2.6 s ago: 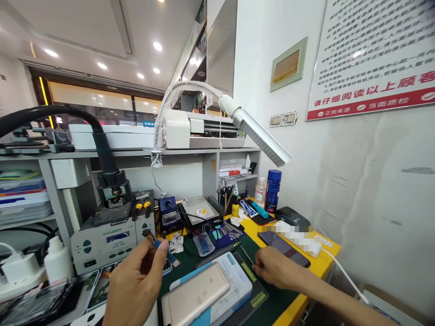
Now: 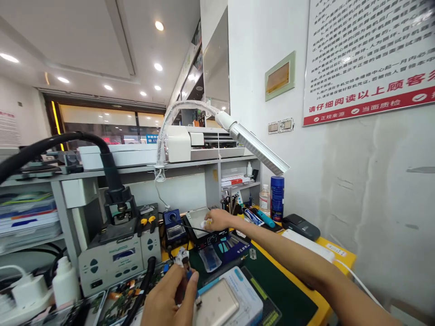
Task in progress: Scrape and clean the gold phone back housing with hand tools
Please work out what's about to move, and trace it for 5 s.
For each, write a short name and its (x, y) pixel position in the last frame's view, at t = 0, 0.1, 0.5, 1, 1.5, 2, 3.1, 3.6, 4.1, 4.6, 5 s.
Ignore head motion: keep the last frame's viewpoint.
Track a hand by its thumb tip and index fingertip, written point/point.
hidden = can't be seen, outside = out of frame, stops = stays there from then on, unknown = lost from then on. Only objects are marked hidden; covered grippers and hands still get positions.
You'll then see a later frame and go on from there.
round tin with white and yellow label: (204, 225) (205, 225) (196, 203) (141, 221) (145, 220) stops
gray pen-shaped rotary tool: (224, 269) (224, 269) (224, 269) (224, 269) (224, 269) (217, 274) (248, 250) (238, 246) (237, 238) (258, 213) (251, 220)
left hand: (195, 275)/(187, 296) (195, 275)/(187, 295) (196, 274)/(190, 297) (192, 275)/(188, 296) (194, 275)/(186, 299) (197, 276)/(185, 301) (203, 279)/(191, 298) stops
right hand: (207, 224)/(208, 220) (203, 227)/(204, 223) (192, 209)/(195, 206) (138, 218)/(145, 217) (179, 209)/(182, 212) (237, 269)/(229, 268) (255, 240)/(253, 238) (230, 236)/(234, 236) (231, 251)/(237, 246) (253, 214)/(256, 215) (248, 224)/(250, 222)

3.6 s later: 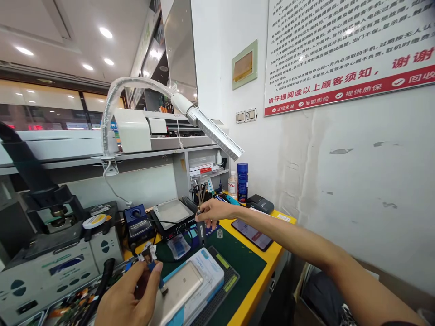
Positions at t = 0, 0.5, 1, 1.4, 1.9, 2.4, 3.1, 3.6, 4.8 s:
gray pen-shaped rotary tool: (202, 229) (203, 222) (225, 197) (219, 204) hidden hidden hidden hidden hidden
small rectangular metal plate: (220, 234) (220, 234) (220, 234) (220, 234) (220, 234) (220, 234) (220, 234) (221, 234) (207, 230)
right hand: (195, 221)/(200, 221) (198, 235)/(204, 229) (220, 198)/(223, 199) (216, 208)/(218, 206) (213, 223)/(216, 221) (217, 234)/(220, 232) (216, 236)/(218, 233) (217, 237)/(216, 232) (202, 223)/(203, 223)

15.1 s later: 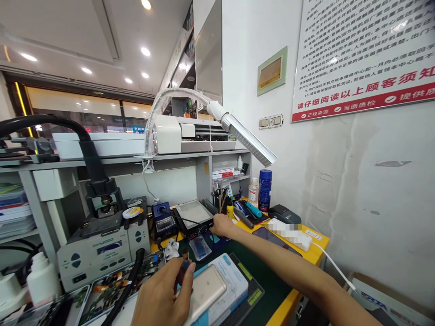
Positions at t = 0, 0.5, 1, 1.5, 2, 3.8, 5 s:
right hand: (211, 229)/(214, 223) (211, 229)/(214, 223) (215, 234)/(216, 228) (214, 234)/(215, 229) (215, 235)/(215, 230) (214, 234)/(213, 228) (219, 237)/(219, 232)

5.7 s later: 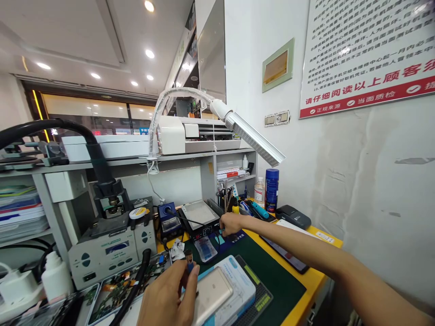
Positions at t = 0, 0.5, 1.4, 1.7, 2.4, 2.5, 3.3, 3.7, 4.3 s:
right hand: (222, 235)/(222, 231) (226, 235)/(227, 231) (229, 238)/(231, 235) (229, 237)/(230, 234) (224, 249)/(216, 238) (225, 249)/(217, 239) (224, 245)/(219, 240) (228, 236)/(227, 231) (228, 238)/(227, 233)

